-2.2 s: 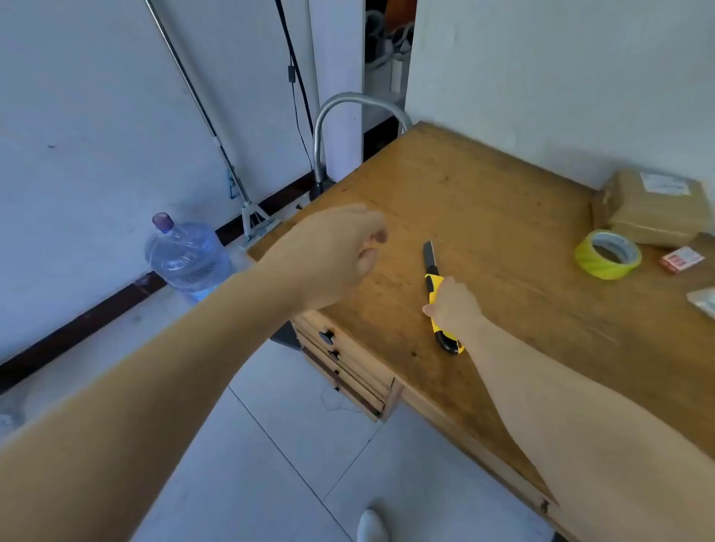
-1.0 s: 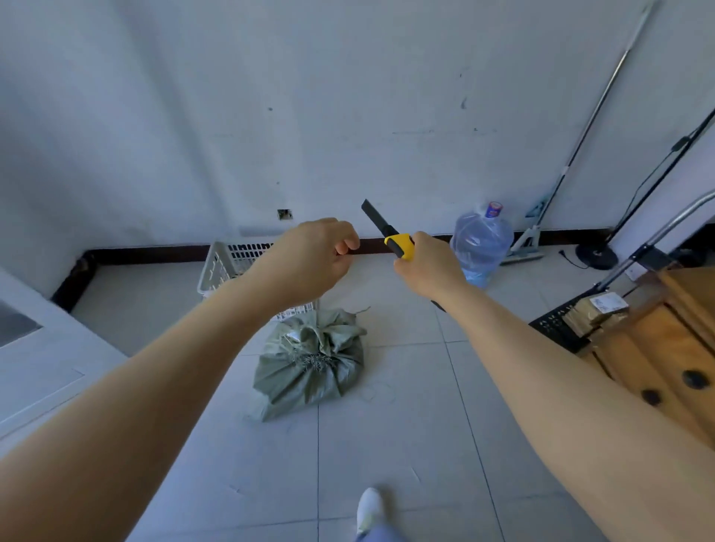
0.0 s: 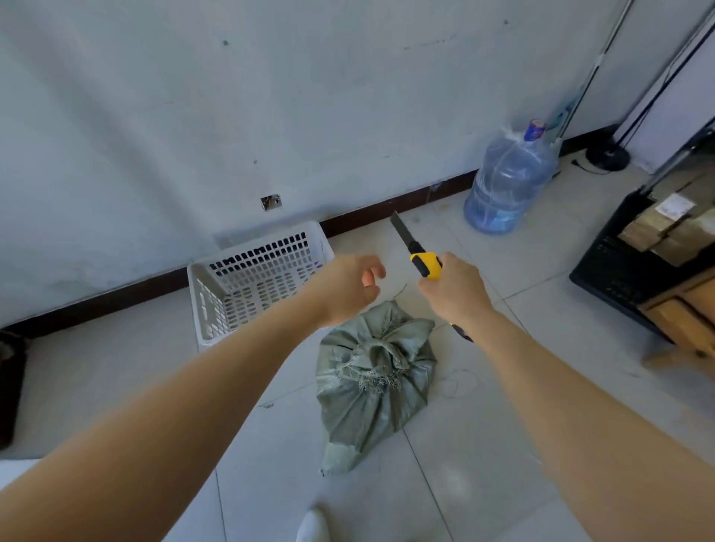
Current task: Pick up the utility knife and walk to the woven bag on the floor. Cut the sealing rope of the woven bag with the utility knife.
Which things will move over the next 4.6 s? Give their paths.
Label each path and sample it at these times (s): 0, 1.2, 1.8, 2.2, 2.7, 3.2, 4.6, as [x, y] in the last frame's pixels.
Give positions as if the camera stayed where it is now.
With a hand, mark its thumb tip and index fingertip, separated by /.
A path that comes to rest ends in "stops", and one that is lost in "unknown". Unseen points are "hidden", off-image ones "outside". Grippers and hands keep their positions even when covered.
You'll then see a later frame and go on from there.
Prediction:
yellow and black utility knife: [430, 272] [418, 404] [438, 416] [424, 396] [414, 401] [420, 402] [410, 398]
green woven bag: [372, 378] [371, 388] [375, 410] [378, 419] [369, 420] [387, 419] [390, 418]
left hand: [372, 284]/[381, 278] [392, 424]/[399, 413] [397, 399]/[399, 400] [390, 388]/[388, 390] [387, 394]/[391, 389] [385, 390]/[396, 385] [390, 401]/[397, 376]
right hand: [424, 278]/[433, 273] [406, 396]/[405, 396] [430, 396]/[421, 391] [408, 379]/[411, 384] [397, 383]/[399, 387] [412, 382]/[400, 381] [395, 389]/[395, 385]

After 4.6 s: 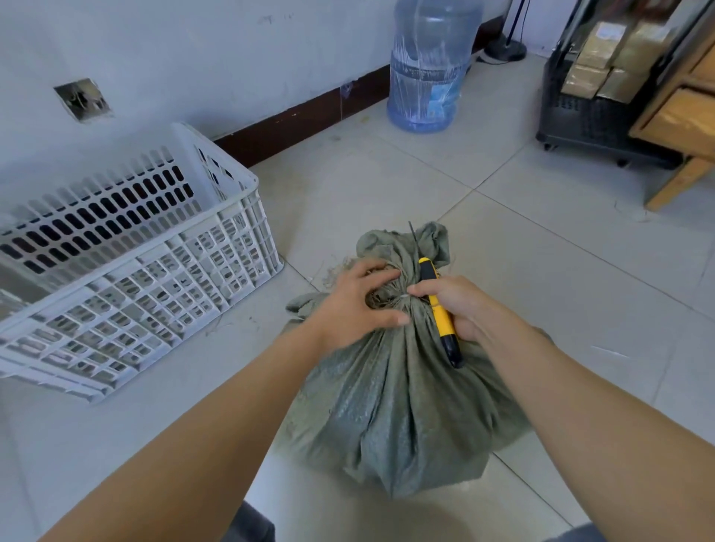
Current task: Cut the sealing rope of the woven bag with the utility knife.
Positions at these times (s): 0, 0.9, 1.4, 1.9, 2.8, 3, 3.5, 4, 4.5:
yellow and black utility knife: [436, 302] [465, 319] [471, 333] [470, 344] [460, 332] [437, 330] [437, 332] [435, 344] [453, 328]
green woven bag: [402, 374] [396, 378] [397, 383] [396, 387] [377, 375] [374, 373] [369, 373] [370, 377] [375, 379]
left hand: [405, 314]/[399, 271] [388, 320]/[375, 291] [371, 307]/[362, 297] [364, 302]/[353, 295] [351, 305]/[344, 306] [348, 292]/[349, 278] [359, 315]/[348, 302] [363, 318]/[355, 309] [355, 323]/[351, 315]
right hand: [404, 297]/[401, 294] [428, 312]/[469, 325] [440, 338]/[470, 340] [436, 340]/[473, 347] [411, 322]/[431, 322] [406, 325]/[435, 332] [396, 320]/[421, 326] [395, 318]/[418, 333] [405, 321]/[433, 327]

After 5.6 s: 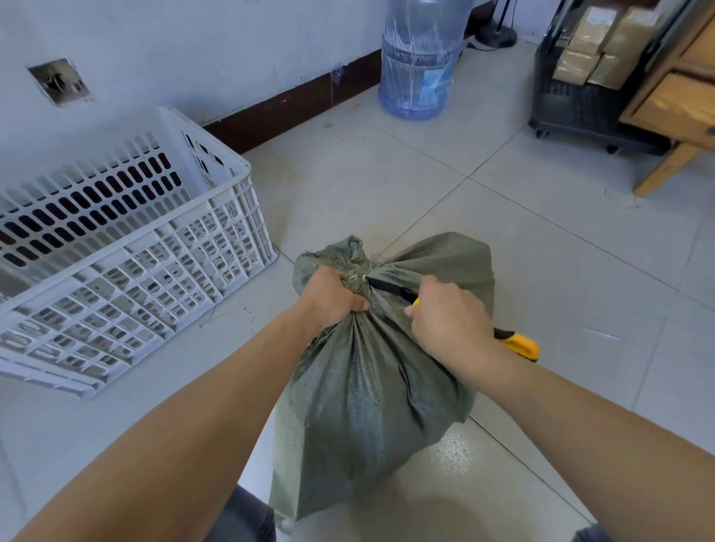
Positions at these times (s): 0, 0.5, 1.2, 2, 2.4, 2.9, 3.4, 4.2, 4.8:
yellow and black utility knife: [452, 316] [494, 306] [456, 317] [458, 306] [447, 316] [452, 311] [451, 310] [444, 319] [437, 327]
green woven bag: [374, 363] [353, 356] stops
left hand: [370, 307]/[354, 296] [304, 305]/[302, 304] [352, 302]/[328, 268] [352, 300]/[327, 267] [350, 301]/[327, 268] [348, 300]/[326, 268] [347, 299]/[326, 267] [348, 299]/[327, 269] [353, 303]/[343, 284]
right hand: [413, 301]/[427, 304] [448, 282]/[456, 297] [418, 302]/[438, 327] [413, 291]/[428, 313] [411, 298]/[429, 318] [408, 297]/[429, 315] [409, 300]/[428, 315] [405, 302]/[419, 321] [402, 300]/[412, 320]

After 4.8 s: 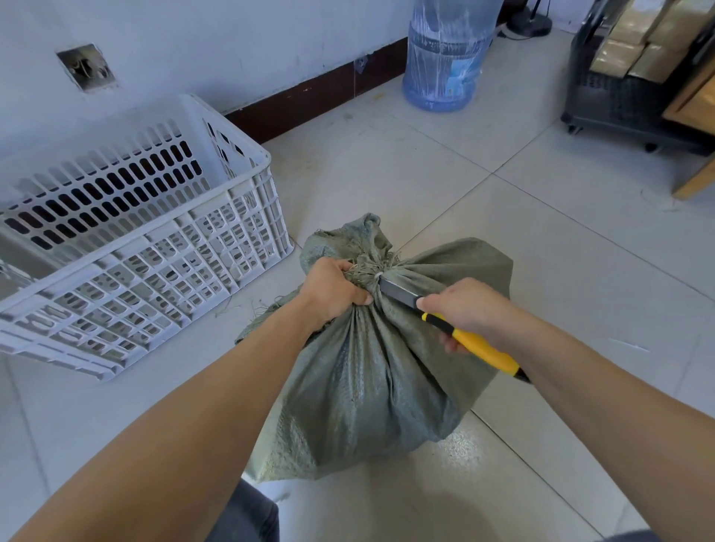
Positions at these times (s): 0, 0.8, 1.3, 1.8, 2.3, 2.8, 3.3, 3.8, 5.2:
yellow and black utility knife: [458, 333] [447, 335] [475, 316] [482, 308] [484, 314] [480, 315] [482, 314] [488, 312] [480, 315]
left hand: [370, 302]/[360, 282] [397, 290]/[376, 284] [381, 298]/[363, 286] [386, 300]/[356, 270] [382, 301]/[351, 265] [382, 302]/[351, 267] [379, 301]/[351, 266] [376, 302]/[349, 268] [376, 309]/[357, 281]
right hand: [421, 303]/[432, 324] [407, 294]/[417, 319] [423, 287]/[443, 305] [425, 288]/[447, 310] [435, 302]/[452, 322] [429, 300]/[447, 322] [428, 298]/[445, 323] [420, 287]/[449, 307] [416, 298]/[443, 326]

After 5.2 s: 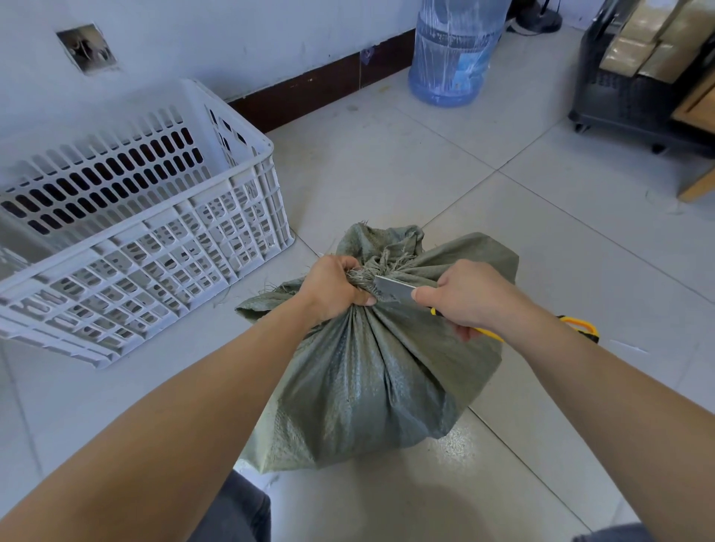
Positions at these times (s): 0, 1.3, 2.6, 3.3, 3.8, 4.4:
yellow and black utility knife: [483, 312] [472, 317] [449, 313] [493, 316] [432, 310] [532, 243]
green woven bag: [371, 352] [369, 353] [385, 366] [372, 372] [372, 374] [382, 327]
left hand: [377, 303]/[357, 274] [379, 300]/[352, 270] [380, 288]/[366, 292] [359, 311]/[354, 290] [349, 296]/[356, 262] [351, 248]/[321, 246]
right hand: [418, 292]/[445, 322] [410, 288]/[438, 317] [396, 275]/[413, 301] [436, 289]/[460, 314] [386, 312]/[392, 293] [499, 224]/[514, 213]

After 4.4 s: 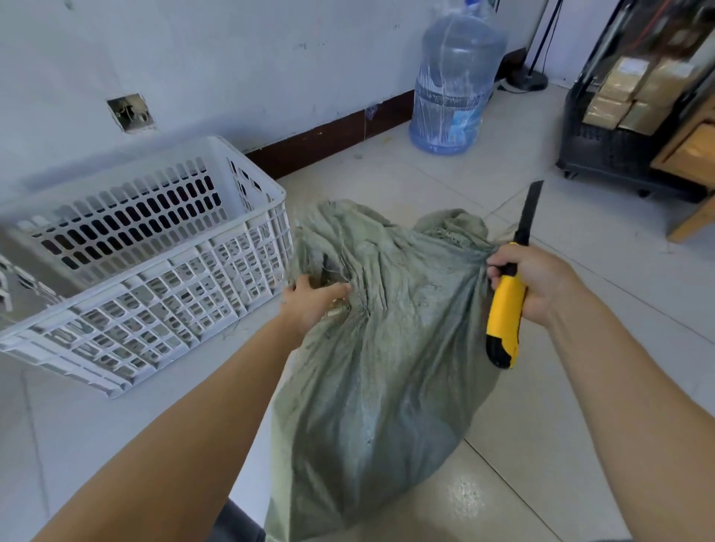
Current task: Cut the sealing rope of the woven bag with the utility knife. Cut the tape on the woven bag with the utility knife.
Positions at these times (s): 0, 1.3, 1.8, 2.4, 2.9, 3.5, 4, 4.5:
yellow and black utility knife: [513, 282] [450, 314] [441, 272] [480, 254] [484, 258] [432, 301] [446, 283] [435, 303]
green woven bag: [380, 358] [391, 390] [387, 382] [406, 364] [408, 367] [392, 367] [392, 374] [391, 375]
left hand: [352, 285]/[326, 283] [303, 299]/[327, 295] [250, 326]/[280, 328] [394, 319]/[371, 291] [389, 306]/[386, 306] [376, 281]/[380, 274] [371, 282]/[370, 282] [355, 261]/[354, 257]
right hand: [484, 265]/[495, 255] [405, 266]/[415, 287] [409, 255]/[419, 245] [461, 224]/[474, 225] [465, 228]/[475, 230] [392, 275]/[401, 276] [411, 259]/[425, 254] [390, 265]/[409, 288]

